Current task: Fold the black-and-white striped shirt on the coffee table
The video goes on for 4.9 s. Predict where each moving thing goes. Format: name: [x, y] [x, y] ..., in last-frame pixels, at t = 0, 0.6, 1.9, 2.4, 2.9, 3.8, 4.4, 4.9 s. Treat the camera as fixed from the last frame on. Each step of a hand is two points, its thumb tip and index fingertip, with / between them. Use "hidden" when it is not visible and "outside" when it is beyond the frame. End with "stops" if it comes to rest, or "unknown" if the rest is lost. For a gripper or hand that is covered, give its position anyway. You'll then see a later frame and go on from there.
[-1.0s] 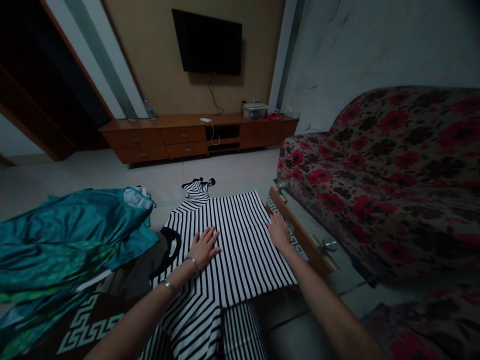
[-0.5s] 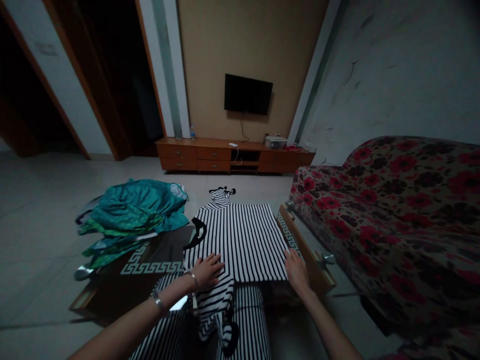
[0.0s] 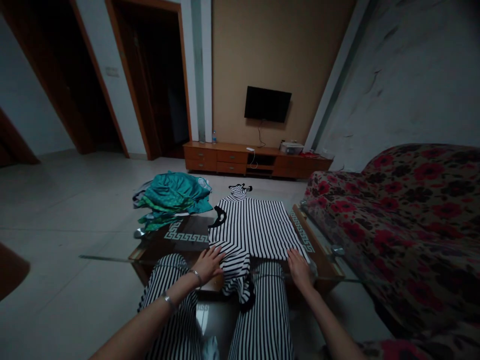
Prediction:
black-and-white striped shirt: [253, 230] [253, 230] [253, 230] [253, 230] [253, 230] [253, 230] [247, 240] [243, 252]
left hand: [222, 270]/[226, 255] [218, 255]/[222, 254] [293, 269]/[299, 259] [240, 222]/[238, 215] [241, 224]/[237, 216] [216, 256]/[223, 235] [202, 264]/[224, 256] [190, 278]/[214, 275]
right hand: [290, 259]/[287, 252] [303, 265]/[302, 257] [274, 201]/[273, 199] [278, 207]/[278, 204] [270, 217]/[269, 212] [290, 277]/[285, 259] [297, 278]/[287, 266] [302, 287]/[294, 282]

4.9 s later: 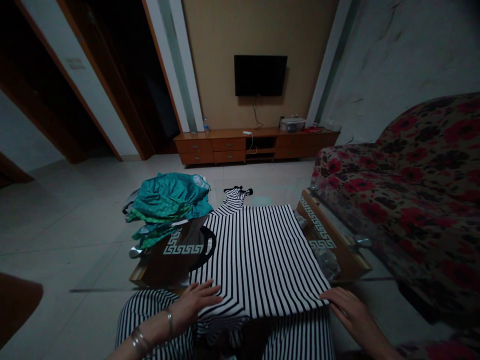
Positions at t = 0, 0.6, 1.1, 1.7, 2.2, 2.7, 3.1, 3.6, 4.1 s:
black-and-white striped shirt: [253, 260] [251, 246] [250, 245] [254, 246] [257, 245] [254, 247] [256, 244] [252, 244] [252, 243]
left hand: [195, 310]/[223, 300] [208, 234]/[210, 239] [221, 205]/[220, 210] [225, 206]/[223, 208] [224, 242]/[237, 240] [228, 183]/[224, 184] [226, 211]/[220, 213] [212, 220]/[208, 222] [242, 209]/[250, 208]
right hand: [332, 304]/[321, 297] [315, 224]/[312, 226] [292, 209]/[288, 209] [291, 212]/[289, 212] stops

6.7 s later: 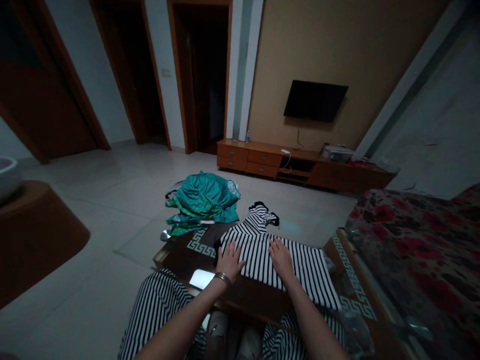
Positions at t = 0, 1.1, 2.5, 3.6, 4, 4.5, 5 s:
black-and-white striped shirt: [270, 260] [270, 260] hidden [260, 267] [261, 268] [257, 264] [261, 261]
left hand: [245, 260]/[242, 247] [219, 244]/[216, 242] [258, 259]/[256, 243] [257, 254]/[251, 240] [257, 254]/[251, 239] [256, 253]/[250, 238] [253, 245]/[250, 236]
right hand: [271, 248]/[270, 240] [307, 268]/[307, 259] unknown

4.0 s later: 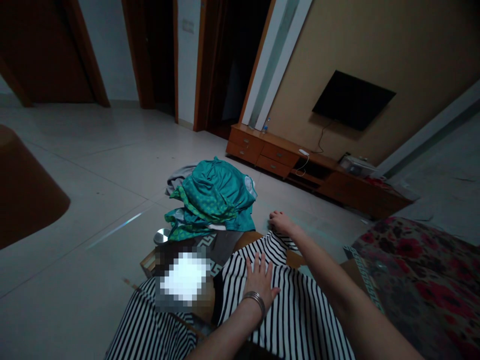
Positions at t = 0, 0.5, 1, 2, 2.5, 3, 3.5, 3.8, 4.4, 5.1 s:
black-and-white striped shirt: [281, 305] [283, 306] [290, 305] [290, 305] [296, 307] [302, 310] [325, 335] [319, 336] [327, 337] [320, 339]
left hand: [282, 289]/[273, 263] [280, 287]/[272, 262] [278, 275]/[272, 258] [279, 252]/[272, 238] unknown
right hand: [274, 225]/[272, 226] [285, 226]/[283, 224] [318, 253]/[310, 244] [310, 240]/[313, 229] unknown

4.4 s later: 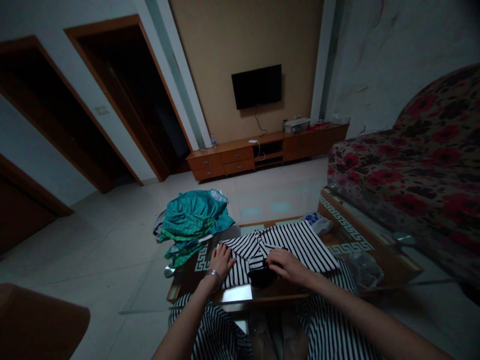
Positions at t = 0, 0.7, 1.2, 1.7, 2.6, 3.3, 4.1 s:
left hand: [233, 259]/[231, 249] [233, 258]/[231, 248] [258, 278]/[260, 263] [252, 278]/[261, 268] [274, 272]/[275, 252] [232, 252]/[232, 241] [272, 249]/[268, 238]
right hand: [271, 267]/[270, 269] [277, 256]/[277, 256] [283, 250]/[273, 243] [287, 249]/[280, 245] unknown

